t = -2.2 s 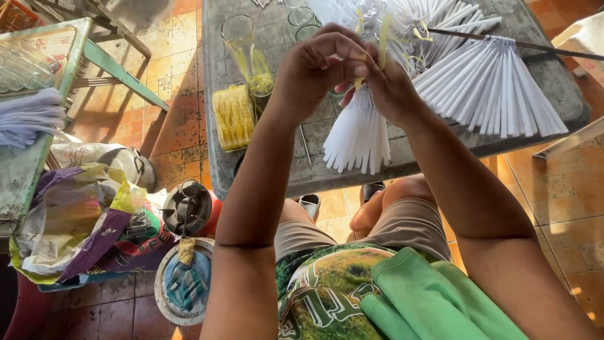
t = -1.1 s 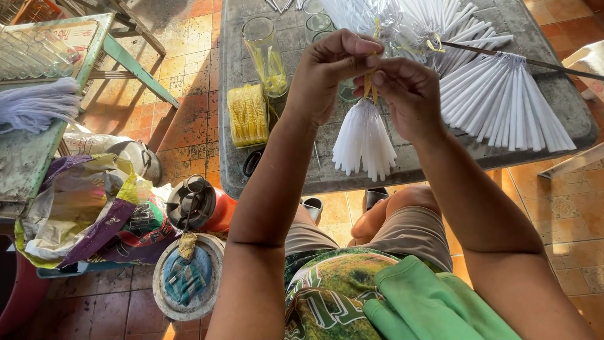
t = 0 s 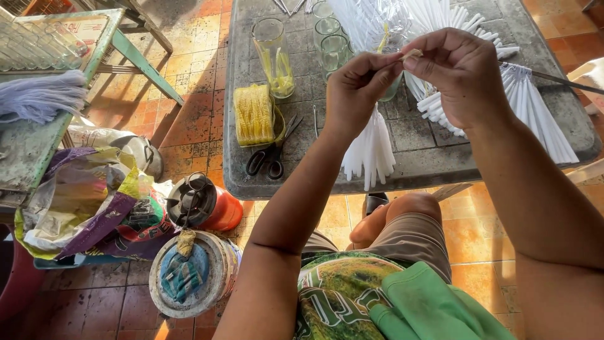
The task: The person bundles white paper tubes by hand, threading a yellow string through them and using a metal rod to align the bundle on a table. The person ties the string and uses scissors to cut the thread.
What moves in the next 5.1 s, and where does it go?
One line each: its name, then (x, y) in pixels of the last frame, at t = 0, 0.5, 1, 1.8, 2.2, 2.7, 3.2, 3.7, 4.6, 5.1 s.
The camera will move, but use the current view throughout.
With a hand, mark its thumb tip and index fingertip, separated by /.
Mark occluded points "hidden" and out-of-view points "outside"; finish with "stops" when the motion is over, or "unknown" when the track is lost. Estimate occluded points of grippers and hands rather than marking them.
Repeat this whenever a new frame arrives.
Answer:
tied bundle of white tubes: (370, 151) (358, 155) (362, 158) (378, 144) (393, 141) (389, 139) (373, 136) (372, 137) (371, 136) (368, 130)
knotted yellow string: (412, 54) (413, 71) (415, 87) (396, 83) (395, 83) (389, 75) (385, 71) (383, 75) (383, 56) (349, 43)
left hand: (397, 71)/(399, 60) (395, 77)/(403, 73) (412, 91)/(421, 85) (389, 84)/(390, 80) (387, 88)/(389, 84) (382, 80)/(385, 77) (379, 78)/(383, 72) (378, 79)/(384, 70) (376, 66)/(379, 68) (344, 50)/(349, 49)
right hand: (405, 64)/(409, 49) (399, 68)/(404, 72) (414, 89)/(402, 93) (399, 91)/(403, 88) (402, 82)/(401, 85) (391, 77)/(396, 74) (397, 68)/(395, 71) (393, 69)/(395, 72) (388, 108)/(384, 95) (387, 150)/(391, 147)

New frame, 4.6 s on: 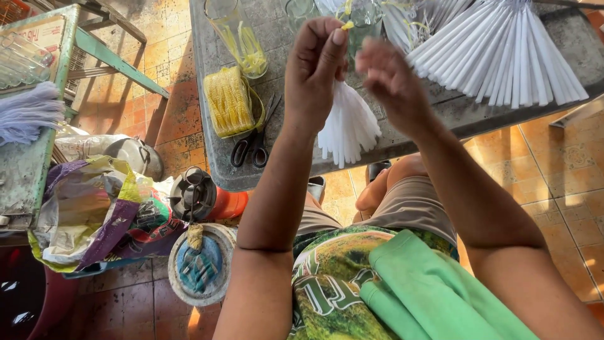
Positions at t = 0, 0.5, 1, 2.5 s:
tied bundle of white tubes: (347, 123) (344, 115) (338, 112) (333, 120)
knotted yellow string: (346, 26) (305, 16) hidden (327, 43)
left hand: (340, 40)/(344, 41) (301, 25)/(306, 24) (284, 13)/(287, 24) (324, 31)/(295, 46)
right hand: (365, 83)/(361, 68) (377, 124)/(381, 120) (445, 141)/(463, 134) (314, 53)/(312, 53)

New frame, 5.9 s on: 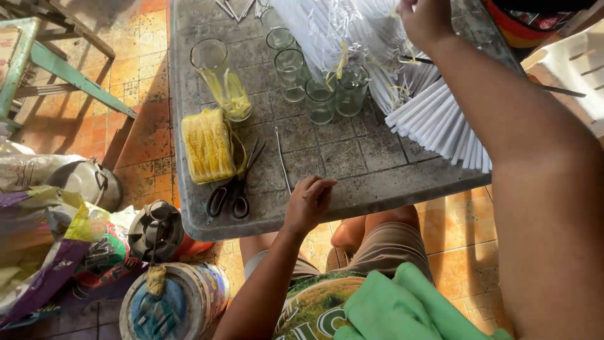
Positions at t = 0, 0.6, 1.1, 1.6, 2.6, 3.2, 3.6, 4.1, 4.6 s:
loose piece of yellow string: hidden hidden hidden hidden hidden (358, 211) (350, 242) (369, 204) (320, 231)
left hand: (329, 190)/(335, 182) (327, 187)/(332, 181) (272, 142)/(278, 142) (225, 35)/(209, 57) (236, 39)/(219, 47) (336, 213)/(344, 202) (334, 223)/(338, 209) (288, 249)/(298, 239) (317, 233)/(316, 215)
right hand: (403, 6)/(408, 3) (339, 147)/(343, 134) (348, 139)/(348, 135) (344, 144)/(343, 139) (346, 147)/(345, 142) (334, 207)/(330, 193) (338, 224)/(338, 216) (387, 197)/(389, 198) (315, 227)/(316, 225)

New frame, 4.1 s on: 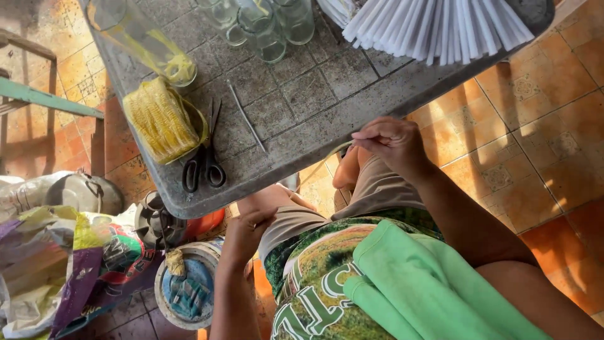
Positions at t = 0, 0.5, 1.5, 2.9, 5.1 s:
loose piece of yellow string: (335, 153) (289, 196) (239, 191) (284, 194) (198, 124)
long metal needle: (246, 116) (246, 116) (257, 103) (287, 161) (238, 108)
left hand: (272, 219)/(279, 206) (293, 196)/(287, 178) (251, 185)/(251, 182) (271, 151)/(271, 147) (270, 145)/(269, 141)
right hand: (352, 140)/(355, 140) (290, 191)/(289, 189) (286, 105)/(271, 97) (302, 171)/(296, 159) unknown

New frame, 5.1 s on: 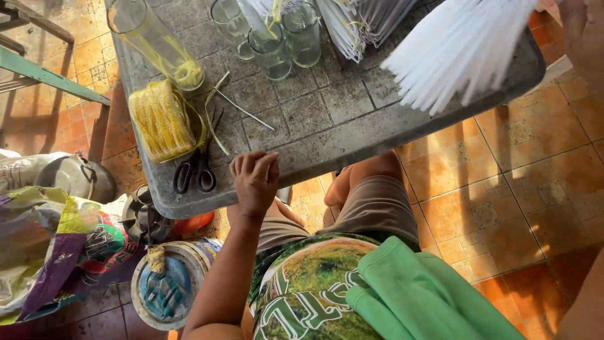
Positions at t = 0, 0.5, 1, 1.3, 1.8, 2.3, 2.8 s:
fanned bunch of white tubes: hidden (388, 90) (329, 105) (329, 112) (326, 111) (327, 128) (328, 136)
long dark rod: hidden hidden (362, 48) (367, 64) (365, 55) (385, 63) (388, 62)

